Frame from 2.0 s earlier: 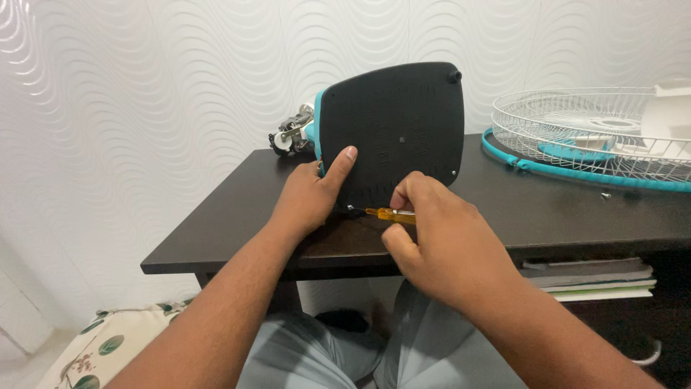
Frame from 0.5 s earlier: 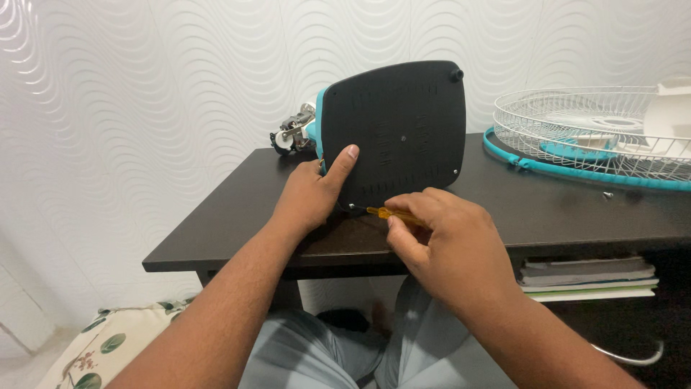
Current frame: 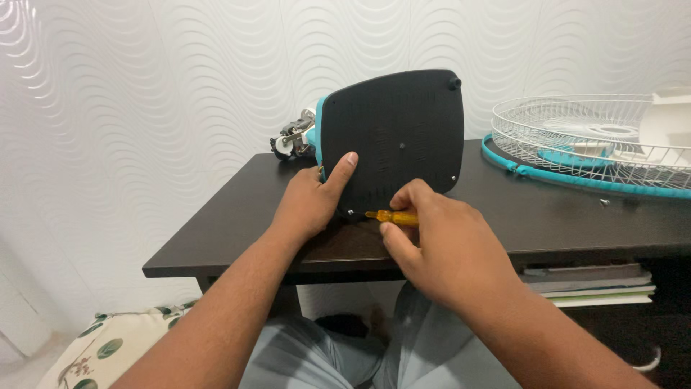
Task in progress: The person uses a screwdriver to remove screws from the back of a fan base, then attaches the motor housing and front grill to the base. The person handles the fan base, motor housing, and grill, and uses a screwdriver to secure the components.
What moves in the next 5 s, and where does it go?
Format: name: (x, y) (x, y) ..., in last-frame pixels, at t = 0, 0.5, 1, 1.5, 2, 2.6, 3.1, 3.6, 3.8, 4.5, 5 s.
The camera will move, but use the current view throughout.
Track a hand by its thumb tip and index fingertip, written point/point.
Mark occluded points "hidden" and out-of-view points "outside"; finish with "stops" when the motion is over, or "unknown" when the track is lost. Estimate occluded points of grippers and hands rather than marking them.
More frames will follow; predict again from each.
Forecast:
yellow screwdriver: (397, 218) (394, 222) (388, 220) (374, 219) (369, 217) hidden hidden hidden hidden hidden hidden
right hand: (381, 221)/(400, 207) (381, 226)/(397, 207) (373, 222)/(393, 221) (377, 216)/(378, 232) (376, 216)/(375, 224) (376, 227)/(376, 218) (377, 240)/(369, 223) (374, 225)/(384, 228) (374, 236)/(370, 228) (379, 228)/(382, 224) (363, 216)/(353, 228)

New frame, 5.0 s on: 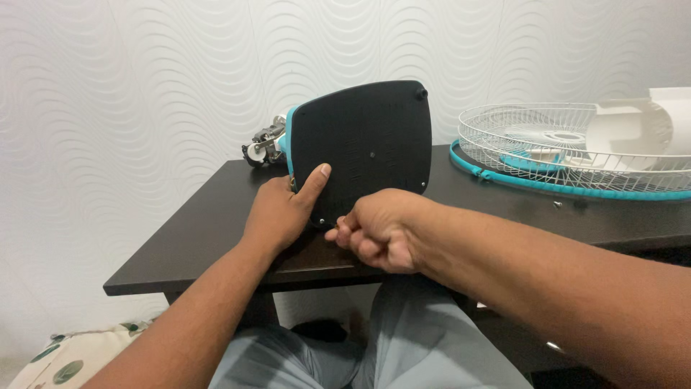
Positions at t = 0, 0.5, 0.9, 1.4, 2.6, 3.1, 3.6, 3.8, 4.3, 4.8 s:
yellow screwdriver: hidden (338, 228) hidden hidden (350, 234) (349, 232) (387, 236) (395, 239) (407, 236) (412, 237)
left hand: (326, 169)/(309, 209) (322, 167)/(309, 205) (325, 167)/(311, 204) (326, 167)/(310, 207) (325, 168)/(311, 202) stops
right hand: (337, 223)/(327, 235) (348, 235)/(344, 235) (346, 235)/(345, 231) (364, 245)/(332, 221) (340, 239)/(335, 229) (338, 227)/(333, 231) (369, 214)/(348, 199) (383, 215)/(355, 192) (392, 208)/(365, 186) (395, 209)/(368, 192)

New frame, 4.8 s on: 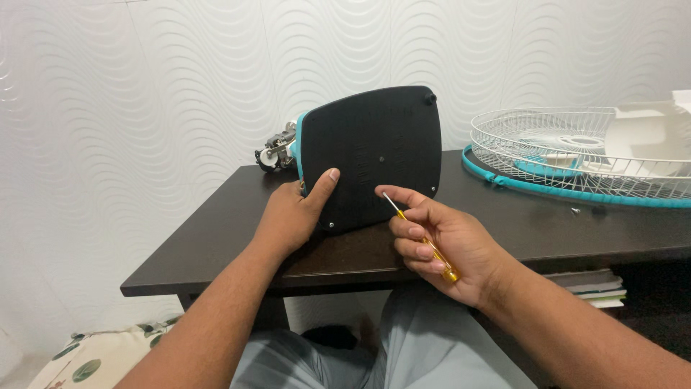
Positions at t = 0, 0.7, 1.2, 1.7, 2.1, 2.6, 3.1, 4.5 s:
yellow screwdriver: (424, 240) (472, 187) (473, 209) (493, 218) stops
left hand: (335, 171)/(325, 200) (333, 169)/(319, 206) (333, 169)/(300, 188) (323, 171)/(279, 175) (321, 172)/(275, 171) (320, 172)/(278, 168) (320, 173)/(266, 164) (318, 173)/(265, 163)
right hand: (409, 211)/(381, 194) (472, 191)/(467, 179) (473, 202)/(477, 199) (585, 210)/(601, 205) (584, 216)/(598, 221) (600, 203)/(609, 206) (611, 209)/(620, 214) (597, 218)/(616, 219)

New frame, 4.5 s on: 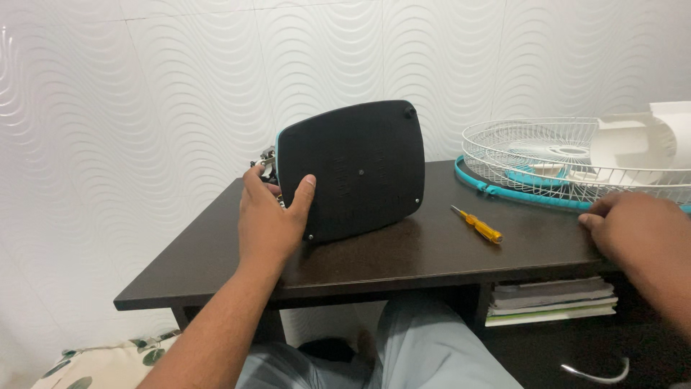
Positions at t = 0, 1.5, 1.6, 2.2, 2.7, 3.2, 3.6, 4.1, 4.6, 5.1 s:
small black rubber foot: hidden (393, 217) (396, 216) (387, 217) (380, 212) (380, 216) stops
left hand: (311, 181)/(258, 172) (352, 212)/(344, 205) (369, 218)/(361, 207) (384, 219)/(383, 210) (380, 217)/(382, 202) (373, 218)/(383, 209) (375, 218)/(384, 213) (373, 217)/(379, 214) stops
right hand: (588, 222)/(605, 222) (400, 196)/(388, 206) (401, 196)/(387, 208) (405, 202)/(388, 215) (399, 194)/(396, 206) (388, 216)/(386, 212) (384, 224)/(387, 221) (384, 223)/(387, 222) (384, 226)/(391, 212) (381, 226)/(385, 221)

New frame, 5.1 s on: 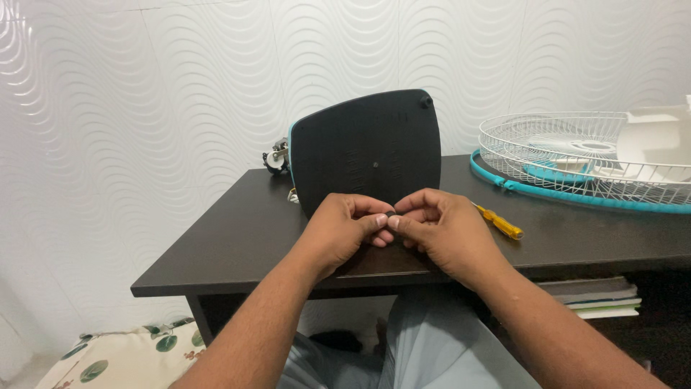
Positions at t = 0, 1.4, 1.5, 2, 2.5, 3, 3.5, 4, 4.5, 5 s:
black and teal fan base: (365, 163) (365, 163) (365, 163) (358, 158) (371, 165) (370, 164) (376, 161) (377, 161) (388, 159) (376, 158)
small black rubber foot: (390, 214) (399, 217) (395, 220) (394, 220) (324, 157) (317, 141) (335, 152) (361, 189) (369, 187) (360, 197)
left hand: (385, 215)/(393, 213) (309, 142)/(291, 128) (304, 125)/(267, 90) (313, 161)/(285, 124) (327, 170)/(295, 123) (325, 164)/(295, 120) (338, 176)/(305, 115) (338, 169)/(308, 113) (354, 197)/(316, 118) (318, 165)/(300, 124)
right hand: (392, 221)/(396, 216) (404, 223)/(400, 221) (402, 226)/(396, 222) (398, 223)/(396, 224) (330, 160)/(328, 153) (321, 142)/(317, 140) (340, 155)/(333, 153) (368, 193)/(358, 193) (375, 189)/(365, 188) (366, 198)/(356, 198)

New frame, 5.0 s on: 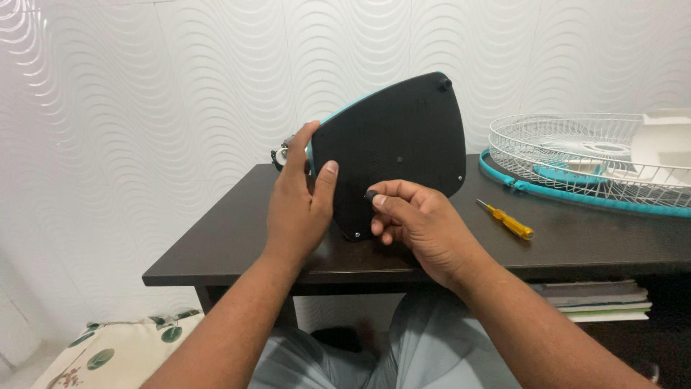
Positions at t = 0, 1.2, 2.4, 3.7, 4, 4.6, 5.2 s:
black and teal fan base: (389, 157) (365, 155) (374, 157) (373, 139) (375, 143) stops
yellow screwdriver: (507, 220) (507, 220) (507, 220) (507, 220) (507, 220) (498, 211) (509, 206)
small black rubber foot: (370, 196) (338, 242) (310, 138) (300, 144) (300, 149) (297, 156) (299, 155)
left hand: (330, 163)/(312, 121) (334, 156)/(294, 111) (325, 151)/(309, 119) (329, 148)/(301, 123) (328, 152)/(301, 132) (325, 155)/(294, 137) (318, 154)/(296, 136)
right hand: (377, 196)/(366, 196) (346, 248)/(345, 248) (316, 139)/(311, 139) (340, 126)/(347, 146) (487, 189)/(494, 176) (493, 218)/(505, 219) (504, 212)/(521, 209)

